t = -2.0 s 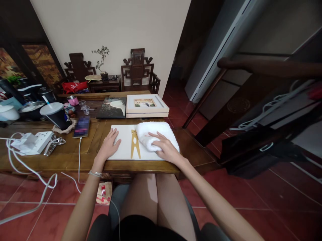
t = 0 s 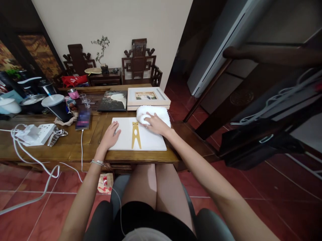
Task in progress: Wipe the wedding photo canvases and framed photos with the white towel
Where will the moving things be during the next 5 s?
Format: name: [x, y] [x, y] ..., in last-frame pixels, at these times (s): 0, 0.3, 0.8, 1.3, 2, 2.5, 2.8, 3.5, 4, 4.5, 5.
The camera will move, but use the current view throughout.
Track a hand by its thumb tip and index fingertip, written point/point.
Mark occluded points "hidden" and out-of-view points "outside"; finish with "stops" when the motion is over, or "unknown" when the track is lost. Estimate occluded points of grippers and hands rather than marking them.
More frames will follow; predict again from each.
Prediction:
white towel: [153, 116] [160, 131] [155, 119] [166, 146] [160, 132] [157, 124] [158, 127] [146, 124] [146, 134] [143, 143] [138, 129]
right hand: [145, 124]/[143, 123] [155, 143]/[151, 145] [146, 123]/[148, 126] [163, 163]/[158, 166] [153, 144]/[150, 145] [149, 132]/[146, 133] [149, 138]/[147, 137] [135, 129]/[133, 129] [141, 145]/[134, 146] [136, 161]/[130, 160] [127, 139]/[125, 135]

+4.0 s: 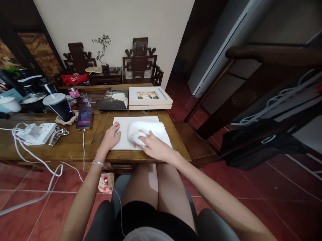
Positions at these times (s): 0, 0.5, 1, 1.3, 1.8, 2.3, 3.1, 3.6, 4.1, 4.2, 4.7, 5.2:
white towel: [148, 134] [145, 143] [139, 128] [142, 142] [130, 131] [136, 120] [165, 134] [156, 120] [166, 142] [164, 133] [164, 135] [159, 120]
left hand: [120, 131]/[122, 124] [120, 132]/[122, 125] [119, 130]/[122, 124] [119, 130]/[122, 124] [106, 122]/[112, 118] [121, 131]/[123, 126] stops
right hand: [143, 144]/[136, 145] [138, 161]/[132, 159] [128, 138]/[126, 134] [136, 158]/[131, 157] [122, 146]/[118, 144] [125, 121]/[126, 123] [161, 146]/[159, 150] [147, 125]/[146, 126] [164, 155]/[162, 160] [157, 142]/[159, 147] [161, 150]/[155, 153] [149, 127]/[150, 129]

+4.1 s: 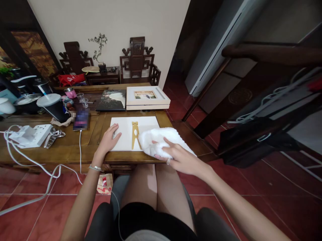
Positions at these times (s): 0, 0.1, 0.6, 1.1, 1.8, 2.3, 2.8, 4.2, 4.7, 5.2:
white towel: [164, 143] [162, 134] [162, 135] [157, 120] [162, 135] [161, 133] [159, 127] [168, 147] [156, 120] [162, 136]
right hand: [162, 156]/[161, 161] [155, 143]/[158, 147] [159, 151]/[154, 154] [148, 127]/[148, 129] [159, 145]/[157, 150] [158, 147]/[152, 148] [151, 130]/[156, 135] [176, 166]/[161, 168] [153, 131]/[145, 130] [169, 149]/[161, 153]

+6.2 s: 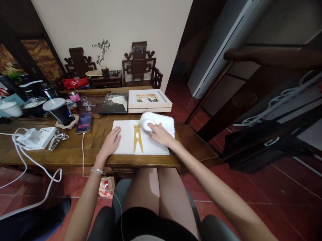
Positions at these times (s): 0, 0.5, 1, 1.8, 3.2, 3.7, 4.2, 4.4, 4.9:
white towel: [157, 124] [147, 147] [142, 137] [139, 143] [124, 120] [160, 127] [158, 126] [157, 126] [162, 137]
right hand: [153, 133]/[146, 132] [152, 167]/[139, 168] [134, 154]/[129, 150] [131, 163]/[126, 159] [118, 125]/[114, 126] [157, 139]/[151, 139] [154, 135]/[149, 136] [147, 134]/[145, 133] [159, 148]/[157, 152]

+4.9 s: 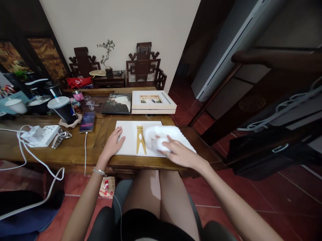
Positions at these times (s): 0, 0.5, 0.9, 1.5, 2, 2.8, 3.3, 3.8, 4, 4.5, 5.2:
white towel: [166, 139] [166, 142] [164, 134] [171, 149] [161, 126] [159, 121] [167, 144] [162, 131] [170, 149] [158, 123] [173, 114]
right hand: [162, 150]/[161, 154] [160, 157]/[156, 158] [157, 143]/[155, 145] [168, 163]/[167, 169] [151, 133]/[149, 133] [158, 130]/[149, 129] [180, 160]/[164, 161] [161, 143]/[151, 142] [177, 168]/[162, 169] [156, 132]/[147, 129] [169, 132]/[158, 132]

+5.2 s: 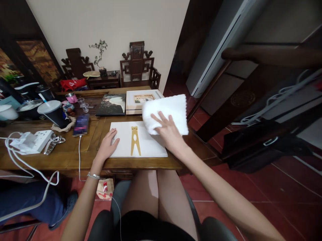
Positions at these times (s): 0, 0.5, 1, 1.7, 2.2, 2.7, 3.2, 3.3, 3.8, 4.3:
white towel: [166, 114] [164, 146] [154, 124] [154, 121] [166, 153] [148, 134] [144, 130] [143, 126] [141, 145] [128, 138]
left hand: [120, 138]/[119, 131] [120, 138]/[119, 131] [119, 138]/[118, 131] [119, 138]/[119, 132] [120, 138]/[119, 130] [118, 138]/[119, 131] [119, 138]/[120, 131] [118, 138]/[120, 131] [117, 138]/[120, 131] [106, 130]/[110, 125]
right hand: [163, 132]/[152, 133] [170, 165]/[157, 167] [150, 133]/[145, 133] [150, 129]/[146, 129] [178, 174]/[164, 176] [140, 145]/[135, 142] [142, 140]/[134, 140] [136, 136]/[130, 133] [141, 163]/[133, 164] [123, 156]/[117, 154]

